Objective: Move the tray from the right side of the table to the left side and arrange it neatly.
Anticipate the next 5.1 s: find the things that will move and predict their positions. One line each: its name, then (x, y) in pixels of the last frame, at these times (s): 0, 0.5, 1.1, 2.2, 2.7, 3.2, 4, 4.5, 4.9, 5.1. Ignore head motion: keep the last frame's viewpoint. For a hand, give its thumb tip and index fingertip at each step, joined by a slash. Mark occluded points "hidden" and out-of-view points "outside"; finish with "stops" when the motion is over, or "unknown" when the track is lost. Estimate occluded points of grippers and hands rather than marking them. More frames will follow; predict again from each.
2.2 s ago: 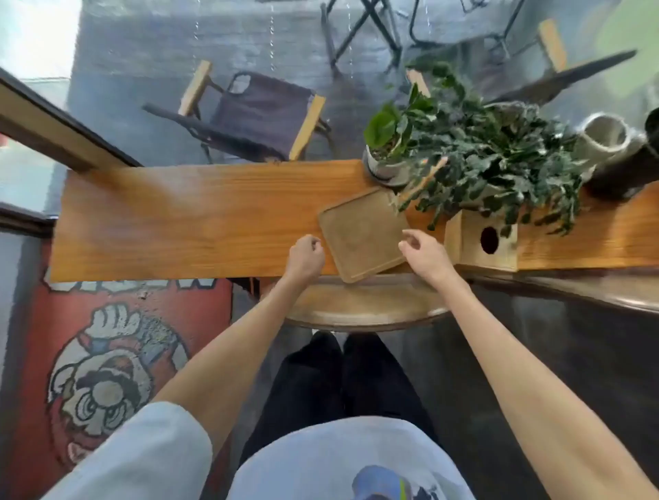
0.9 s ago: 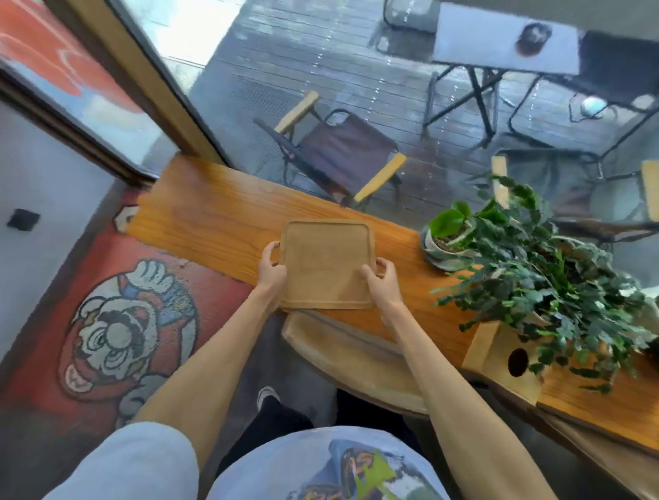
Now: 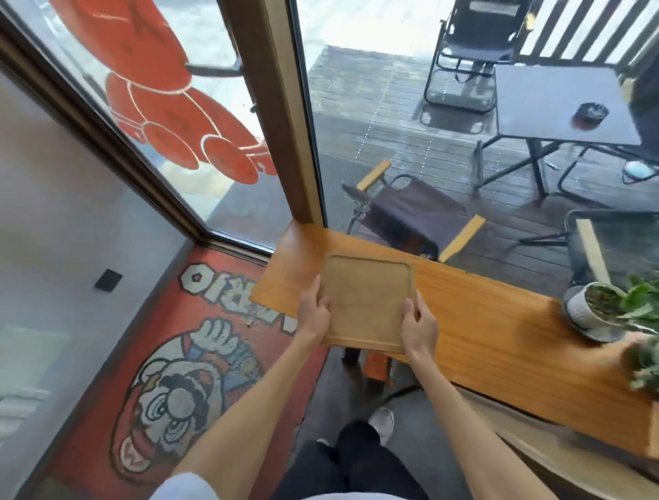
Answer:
square wooden tray: (367, 302) (357, 280) (357, 275) (361, 271) stops
left hand: (324, 299)/(316, 277) (331, 276)/(320, 256) (335, 290)/(328, 258) (325, 293)/(328, 275) (325, 297)/(329, 276) (324, 294)/(328, 275) (321, 292)/(325, 274) (323, 296)/(327, 275) (314, 282)/(323, 263) (305, 281)/(316, 280)
right hand: (410, 298)/(419, 290) (387, 281)/(398, 274) (374, 290)/(394, 280) (367, 302)/(382, 289) (363, 304)/(381, 289) (364, 303)/(381, 289) (363, 304)/(381, 288) (363, 306)/(381, 288) (362, 306)/(372, 297) (358, 311)/(361, 313)

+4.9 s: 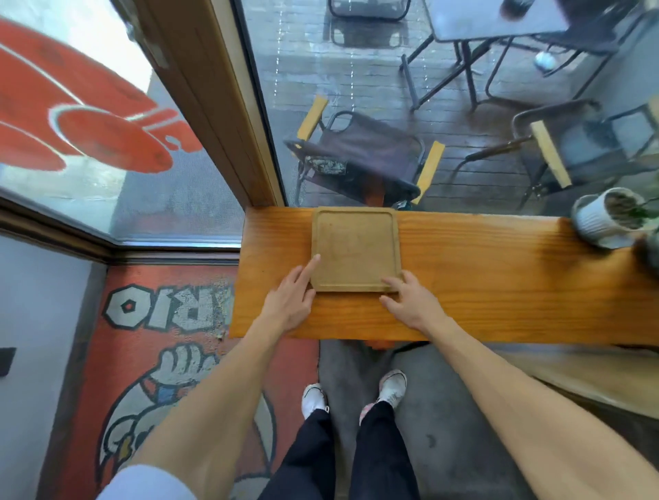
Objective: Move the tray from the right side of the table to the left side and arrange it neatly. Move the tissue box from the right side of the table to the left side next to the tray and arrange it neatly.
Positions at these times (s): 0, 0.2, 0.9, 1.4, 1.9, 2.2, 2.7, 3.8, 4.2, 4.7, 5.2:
wooden tissue box with oval hole: hidden outside outside outside outside (640, 289) (423, 350) (260, 259) (265, 237) (262, 237) (264, 230)
left hand: (313, 288)/(315, 258) (314, 299)/(323, 288) (623, 323)/(640, 319) outside outside (655, 289)/(615, 282) (403, 374)/(383, 353) (228, 263)/(229, 246) (239, 232)/(242, 224) (242, 240)/(240, 227) (246, 232)/(242, 223)
right hand: (382, 297)/(385, 279) (399, 316)/(396, 313) outside outside outside outside (524, 322)/(482, 314) (269, 256)/(289, 259) (274, 230)/(288, 241) (269, 236)/(294, 236) (261, 235)/(289, 234)

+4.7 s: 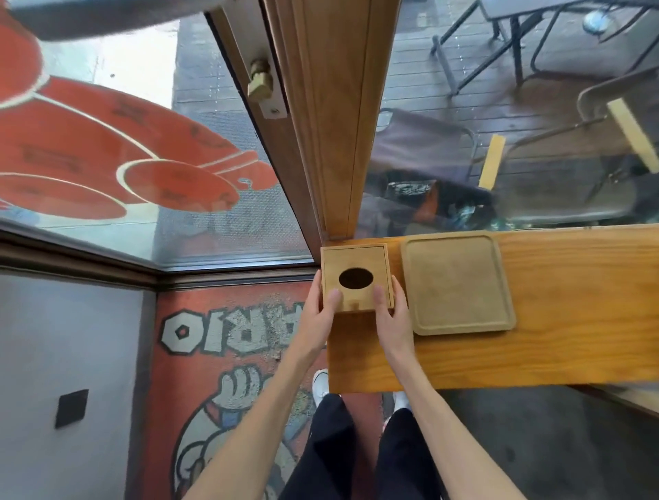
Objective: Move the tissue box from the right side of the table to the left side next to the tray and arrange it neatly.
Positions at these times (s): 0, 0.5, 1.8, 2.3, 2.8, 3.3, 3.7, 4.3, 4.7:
square wooden tray: (457, 282) (457, 282) (457, 282) (457, 282) (457, 282) (457, 282) (457, 282) (444, 283) (439, 280)
wooden tissue box with oval hole: (355, 279) (356, 271) (356, 258) stops
left hand: (340, 289)/(329, 269) (346, 281)/(329, 265) (344, 266)/(324, 247) (341, 265)/(322, 246) (338, 267)/(322, 247) (340, 266)/(301, 255) (411, 326)/(399, 324) (414, 326)/(392, 310) (413, 323)/(387, 304)
right hand: (374, 284)/(390, 275) (366, 284)/(383, 272) (367, 272)/(390, 254) (364, 272)/(387, 254) (364, 269)/(385, 254) (382, 268)/(402, 255) (520, 279)/(526, 273) (486, 281)/(490, 267) (483, 282)/(488, 265)

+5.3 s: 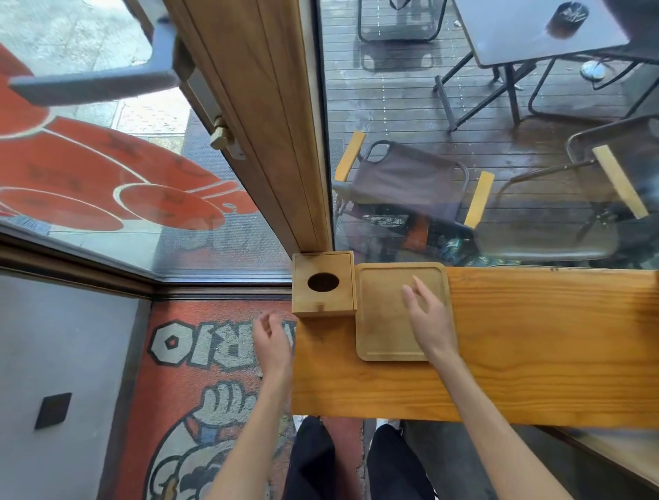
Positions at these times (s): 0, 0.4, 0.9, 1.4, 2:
left hand: (276, 315)/(278, 312) (299, 272)/(303, 271) (296, 282)/(291, 270) (301, 283)/(291, 267) (295, 315)/(297, 290)
right hand: (402, 287)/(413, 277) (359, 277)/(357, 273) (350, 288)/(358, 272) (346, 289)/(358, 274) (332, 324)/(340, 292)

